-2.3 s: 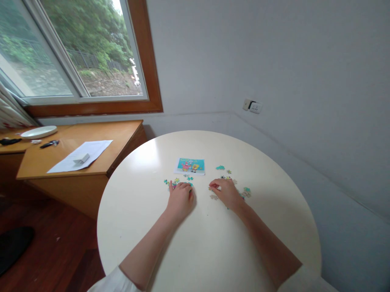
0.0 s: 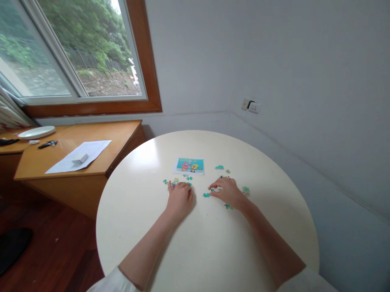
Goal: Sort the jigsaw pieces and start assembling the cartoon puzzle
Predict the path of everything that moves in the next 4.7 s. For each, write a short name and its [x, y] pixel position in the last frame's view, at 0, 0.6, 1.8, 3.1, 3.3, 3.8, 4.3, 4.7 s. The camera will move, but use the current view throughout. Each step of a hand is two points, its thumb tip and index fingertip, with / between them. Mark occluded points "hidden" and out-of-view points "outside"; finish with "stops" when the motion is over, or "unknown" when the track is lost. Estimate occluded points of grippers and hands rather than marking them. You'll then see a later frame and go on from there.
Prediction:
teal patterned jigsaw piece: hidden [221, 191] [211, 192] [204, 193] hidden hidden hidden hidden
pink jigsaw piece: hidden hidden hidden hidden hidden [222, 182] [221, 181] [204, 190]
left hand: [190, 192]/[194, 194] [208, 206]/[209, 193] [196, 197]/[196, 187] [202, 200]/[206, 190] [207, 206]/[211, 194] [197, 198]/[201, 199] [191, 194]/[196, 194] [192, 195]/[198, 192]
right hand: [211, 192]/[210, 189] [221, 184]/[219, 185] [210, 193]/[212, 193] [208, 193]/[204, 193] [210, 185]/[207, 186] [223, 183]/[219, 182] [222, 181]/[220, 182] [206, 191]/[204, 193]

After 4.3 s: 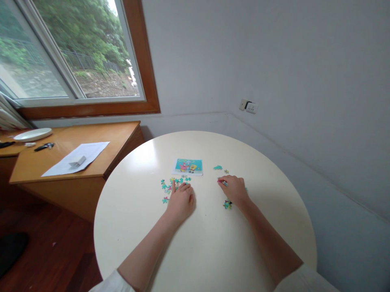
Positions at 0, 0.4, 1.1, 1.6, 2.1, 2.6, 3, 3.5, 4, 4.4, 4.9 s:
pink jigsaw piece: [219, 182] [203, 190] [204, 192] hidden hidden hidden hidden hidden hidden hidden hidden
jigsaw piece with black spot: [220, 178] [220, 178] [220, 178] [216, 181] [203, 188] [200, 187] [199, 186] [191, 184] stops
pale green jigsaw piece: hidden hidden hidden hidden [207, 192] [205, 191] [204, 192] [196, 187] stops
blue-green jigsaw piece: hidden hidden hidden hidden hidden hidden hidden [223, 184] [212, 186] stops
left hand: [189, 195]/[195, 195] [191, 195]/[197, 193] [203, 206]/[207, 192] [203, 205]/[207, 197] [193, 195]/[198, 195] [204, 208]/[206, 193] [203, 206]/[204, 194] [196, 198]/[197, 190] stops
right hand: [221, 181]/[218, 182] [205, 192]/[203, 193] [222, 185]/[218, 182] [219, 186]/[214, 185] [209, 192]/[201, 191] [208, 191]/[206, 190] [212, 185]/[210, 187] [224, 185]/[220, 183] [213, 184]/[210, 188] [210, 188]/[208, 192] [225, 185]/[223, 184]

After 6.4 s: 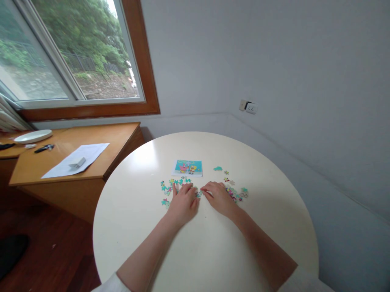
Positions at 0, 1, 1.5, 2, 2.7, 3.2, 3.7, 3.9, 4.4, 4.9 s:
yellow and black jigsaw piece: hidden hidden hidden hidden hidden [223, 184] [212, 187] [212, 186] [213, 185] [215, 183]
right hand: [204, 191]/[200, 191] [222, 188]/[218, 184] [209, 189]/[205, 182] [208, 190]/[204, 187] [220, 184]/[217, 180] [225, 183]/[222, 182] [213, 188]/[207, 186] [214, 187]/[211, 184] [215, 187]/[212, 184] [218, 184]/[214, 182]

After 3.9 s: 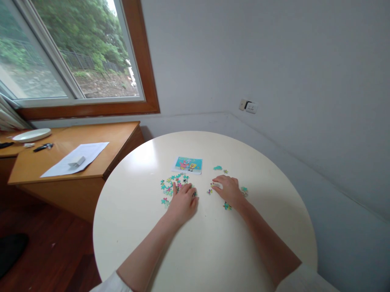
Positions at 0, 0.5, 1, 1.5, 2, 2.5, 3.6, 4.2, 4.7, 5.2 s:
yellow and black jigsaw piece: [212, 185] [213, 184] [215, 182] [211, 183] [212, 185] [212, 186] [212, 186] [212, 186] [201, 189] [196, 188]
left hand: [196, 198]/[198, 192] [196, 197]/[198, 193] [196, 197]/[198, 193] [196, 197]/[198, 193] [196, 198]/[198, 193] [196, 198]/[198, 194] [196, 198]/[198, 194] [196, 198]/[198, 195] [196, 197]/[198, 193] [216, 210]/[214, 193]
right hand: [214, 186]/[211, 183] [215, 186]/[212, 184] [218, 183]/[214, 181] [212, 183]/[210, 182] [214, 182]/[213, 181] [220, 185]/[217, 184] [220, 183]/[217, 184] [220, 184]/[218, 178] [208, 187]/[203, 188] [227, 183]/[227, 180]

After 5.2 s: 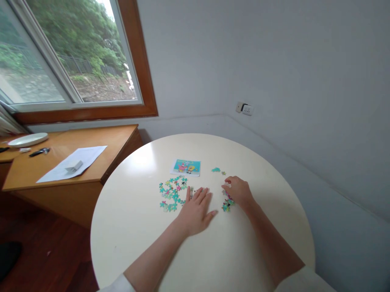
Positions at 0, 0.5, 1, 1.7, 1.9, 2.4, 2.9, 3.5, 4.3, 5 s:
teal jigsaw piece: hidden [218, 182] [209, 189] [210, 190] [210, 190] [210, 190] [210, 190] [197, 192] hidden hidden
olive green jigsaw piece: [224, 173] [224, 173] [224, 173] [222, 175] [222, 175] [202, 186] [202, 186] hidden hidden hidden
turquoise jigsaw piece: hidden hidden [214, 170] [214, 170] [214, 170] [214, 170] [214, 173] [214, 176] [195, 190] [191, 187]
turquoise jigsaw piece: hidden hidden hidden hidden hidden hidden hidden [215, 176] [198, 189] [199, 189]
left hand: [215, 212]/[213, 195] [199, 204]/[203, 197] [198, 204]/[201, 196] [198, 203]/[202, 198] [197, 203]/[201, 199] [196, 198]/[200, 199] [205, 202]/[206, 190] [199, 207]/[201, 195] [194, 189]/[195, 195] [190, 186]/[188, 193]
right hand: [225, 184]/[225, 182] [219, 182]/[215, 184] [208, 187]/[204, 186] [219, 179]/[217, 175] [221, 180]/[220, 175] [213, 179]/[207, 175] unknown

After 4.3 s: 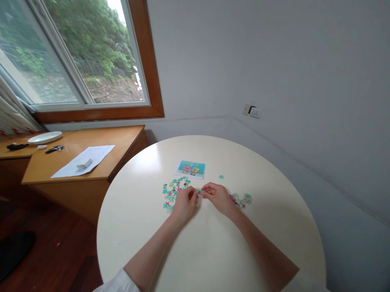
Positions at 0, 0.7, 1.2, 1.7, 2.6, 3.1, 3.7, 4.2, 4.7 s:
turquoise jigsaw piece: [199, 192] [195, 190] [191, 187] [197, 192] [203, 202] stops
small turquoise jigsaw piece: [221, 176] [221, 176] [221, 176] [221, 176] [221, 176] [221, 176] [202, 185] stops
bunch of colourful jigsaw pieces: hidden hidden hidden hidden [247, 198] [247, 198] [247, 198] [240, 196] [234, 194]
left hand: [197, 192]/[199, 198] [193, 189]/[192, 196] [191, 185]/[190, 194] [197, 189]/[195, 200] [176, 177]/[179, 187] [175, 178]/[176, 189] [177, 180]/[179, 190] stops
right hand: [199, 192]/[201, 192] [201, 191]/[202, 190] [206, 192]/[206, 193] [201, 189]/[200, 194] [205, 200]/[208, 202] [212, 185]/[212, 184] [208, 187]/[203, 184] [231, 195]/[232, 191] [229, 193]/[232, 195]

